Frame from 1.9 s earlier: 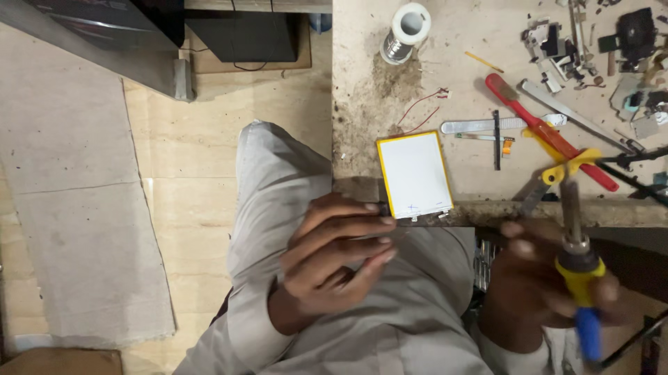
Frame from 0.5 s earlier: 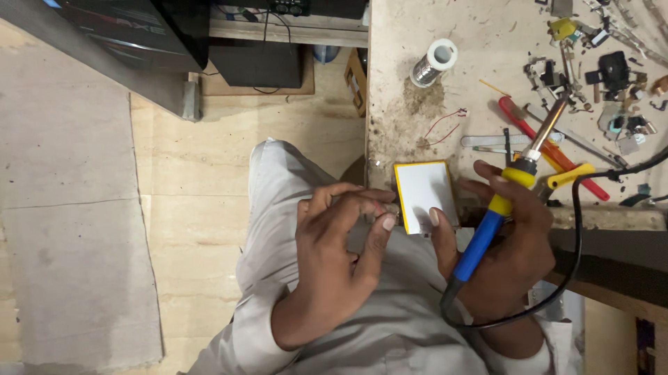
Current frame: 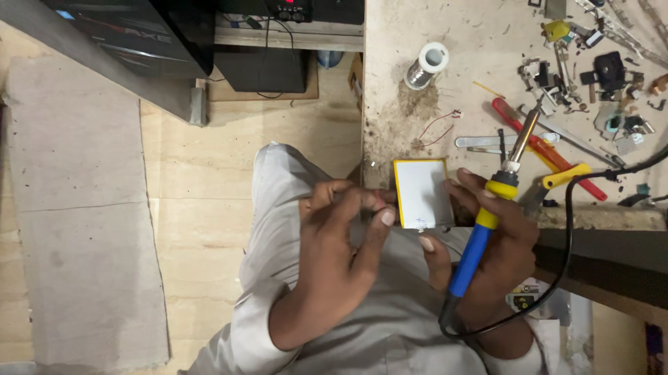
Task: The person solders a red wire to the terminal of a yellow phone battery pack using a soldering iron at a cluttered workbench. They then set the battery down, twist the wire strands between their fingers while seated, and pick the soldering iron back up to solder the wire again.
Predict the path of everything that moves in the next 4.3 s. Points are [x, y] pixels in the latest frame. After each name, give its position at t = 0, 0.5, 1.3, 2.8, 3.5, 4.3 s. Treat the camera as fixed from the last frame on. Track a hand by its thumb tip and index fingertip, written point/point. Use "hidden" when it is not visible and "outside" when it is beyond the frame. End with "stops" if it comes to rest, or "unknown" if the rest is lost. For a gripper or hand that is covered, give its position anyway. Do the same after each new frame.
blue and yellow soldering iron: [498, 195] [531, 187] [500, 210] [514, 308] [492, 313] [490, 308]
yellow-edged white phone battery: [423, 194] [450, 183] [433, 178] [419, 184] stops
left hand: [388, 213]/[378, 210] [424, 227]/[417, 221] [400, 248]/[391, 241] [408, 240]/[405, 232] [413, 244]/[407, 236] [415, 241]/[408, 231]
right hand: [427, 236]/[487, 190] [467, 234]/[530, 192] [449, 240]/[491, 216] [547, 305]/[497, 271] [518, 307]/[479, 292] [490, 328]/[502, 304]

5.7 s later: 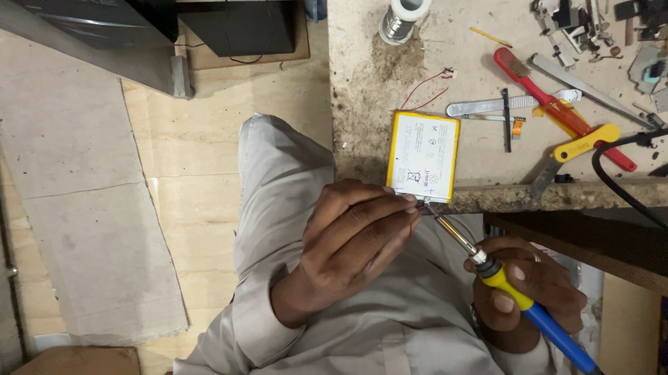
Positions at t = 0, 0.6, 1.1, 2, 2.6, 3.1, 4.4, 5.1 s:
blue and yellow soldering iron: [494, 276] [496, 278] [498, 278] [506, 280] [502, 277] [501, 276] [535, 292] [530, 288]
right hand: [515, 269]/[485, 259] [508, 256]/[487, 244] [520, 290]/[523, 263] [513, 280]/[514, 266] [529, 275]/[488, 262] [528, 271]/[487, 258] [554, 276]/[514, 259] [543, 267]/[511, 255]

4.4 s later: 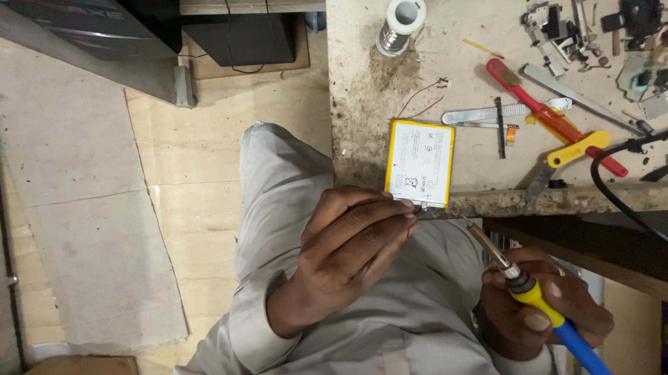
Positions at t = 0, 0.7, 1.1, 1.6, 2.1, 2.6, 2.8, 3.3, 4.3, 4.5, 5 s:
blue and yellow soldering iron: [527, 293] [522, 289] [524, 290] [525, 291] [528, 290] [531, 292] [531, 292] [531, 292] [530, 291] [529, 289] [546, 281]
right hand: [545, 277]/[506, 261] [534, 269]/[503, 257] [545, 282]/[512, 270] [552, 294]/[559, 278] [548, 306]/[558, 285] [560, 304]/[571, 285] [559, 284]/[564, 265] [552, 283]/[514, 276] [561, 269]/[519, 255] [546, 278]/[501, 261] [560, 307]/[566, 277]

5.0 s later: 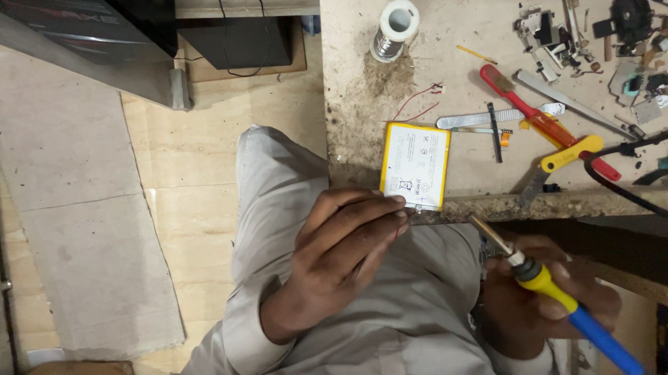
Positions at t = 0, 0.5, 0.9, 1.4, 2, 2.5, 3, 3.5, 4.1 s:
blue and yellow soldering iron: [535, 278] [550, 225] [550, 135] [540, 119] [539, 117] [533, 114] [609, 197] [536, 283] [519, 280]
short thin red wire: [398, 231] [399, 231] [403, 230] [410, 231] [413, 231] [410, 230] hidden hidden hidden
left hand: [400, 229]/[401, 213] [404, 225]/[403, 212] [410, 226]/[407, 212] [414, 229]/[411, 217] [419, 228]/[412, 213] [416, 225]/[413, 212] [413, 227]/[409, 210] stops
right hand: [549, 303]/[555, 275] [565, 244]/[585, 218] [571, 145]/[580, 143] [563, 117]/[566, 120] [560, 112]/[565, 118] [555, 114]/[558, 118] [609, 215]/[618, 191] [533, 307]/[551, 275] [539, 301]/[544, 278]

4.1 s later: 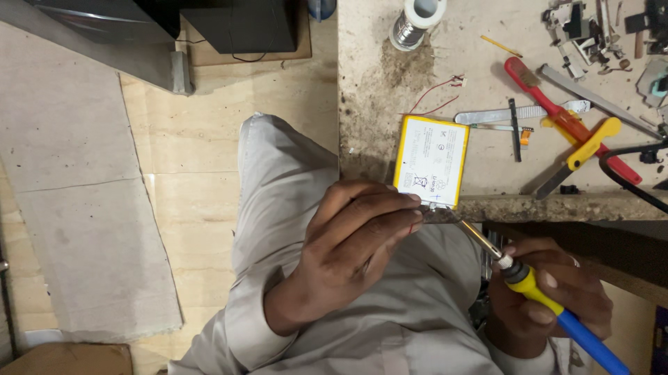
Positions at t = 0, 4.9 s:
left hand: [416, 224]/[413, 209] [299, 165]/[299, 159]

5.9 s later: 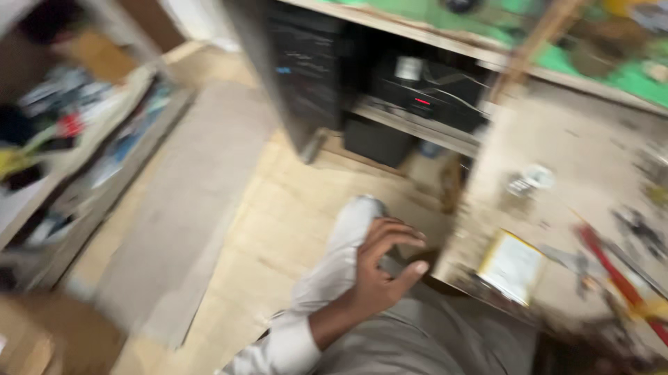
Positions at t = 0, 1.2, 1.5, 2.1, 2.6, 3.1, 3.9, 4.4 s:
yellow-edged white phone battery: [511, 268] [515, 280] stops
left hand: [424, 263]/[416, 245] [494, 321]/[492, 310] [494, 320]/[497, 308] [495, 323]/[500, 308] [494, 321]/[502, 306] [493, 319]/[500, 307] stops
right hand: [622, 366]/[634, 348] outside outside outside outside outside outside outside

